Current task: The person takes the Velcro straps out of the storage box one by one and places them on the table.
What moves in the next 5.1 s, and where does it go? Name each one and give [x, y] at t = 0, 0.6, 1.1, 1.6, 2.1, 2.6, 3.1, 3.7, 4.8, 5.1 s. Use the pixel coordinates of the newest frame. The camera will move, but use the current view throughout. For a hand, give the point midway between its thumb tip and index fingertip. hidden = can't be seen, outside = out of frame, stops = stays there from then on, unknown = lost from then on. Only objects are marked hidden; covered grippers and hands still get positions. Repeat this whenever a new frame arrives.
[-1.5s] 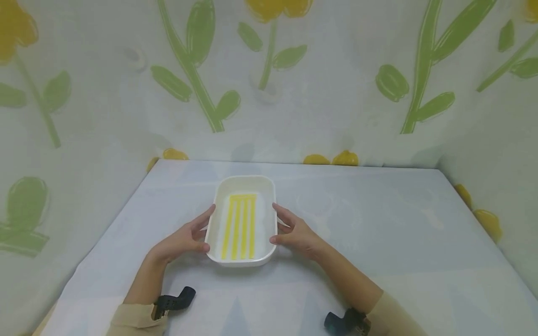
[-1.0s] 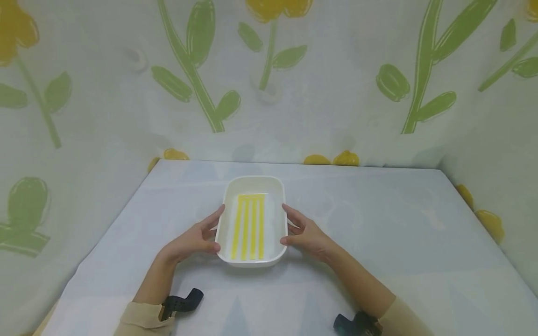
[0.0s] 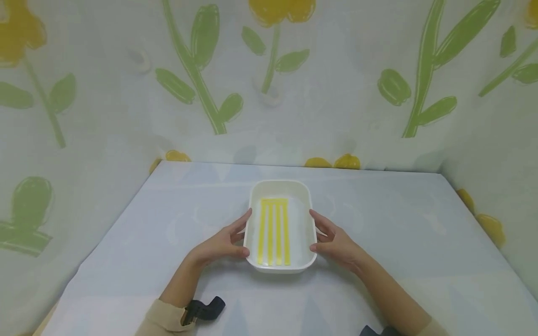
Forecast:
white plastic storage box: [280, 225] [292, 229] [302, 232] [307, 235] stops
left hand: [250, 232] [260, 235] [270, 238] [273, 236] [275, 229] stops
right hand: [308, 230] [320, 234] [331, 239] [338, 239] [344, 217] [315, 196] [292, 187] [278, 182] [283, 212] [284, 216]

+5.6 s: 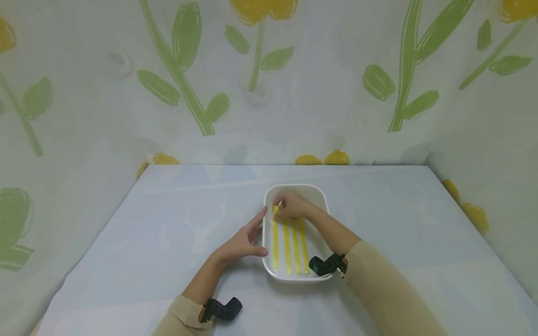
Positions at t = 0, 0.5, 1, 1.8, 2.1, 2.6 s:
yellow Velcro strap: [276, 238] [272, 229] [276, 221] [279, 208] [278, 203] [293, 197]
right hand: [273, 214] [270, 206] [269, 194] [273, 181] [275, 179] [289, 171]

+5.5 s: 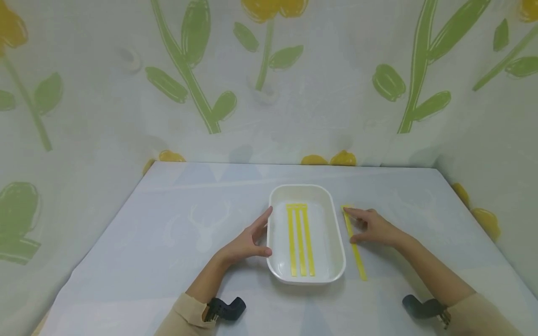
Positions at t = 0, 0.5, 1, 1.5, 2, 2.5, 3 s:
right hand: [345, 225] [345, 227] [346, 218] [340, 203] [330, 193] [315, 184] [297, 190]

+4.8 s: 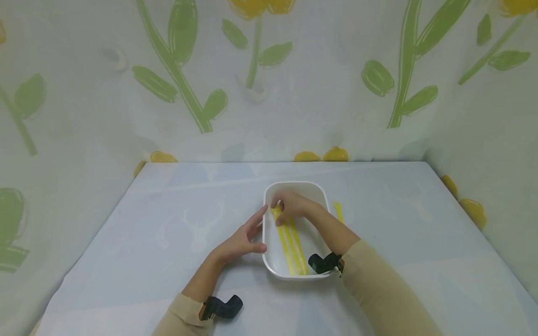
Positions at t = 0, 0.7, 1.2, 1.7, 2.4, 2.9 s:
yellow Velcro strap: [283, 239] [271, 232] [280, 226] [280, 213] [281, 202] [296, 199]
right hand: [272, 216] [268, 207] [268, 198] [269, 189] [274, 178] [289, 174]

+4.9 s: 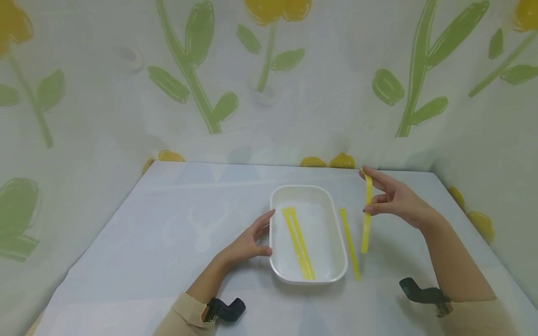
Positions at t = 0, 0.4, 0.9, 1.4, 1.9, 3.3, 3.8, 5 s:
yellow Velcro strap: [367, 215] [373, 223] [375, 233] [370, 243] [368, 247] [365, 245] stops
right hand: [363, 188] [367, 198] [368, 208] [363, 218] [362, 223] [356, 231] [354, 230] [341, 202]

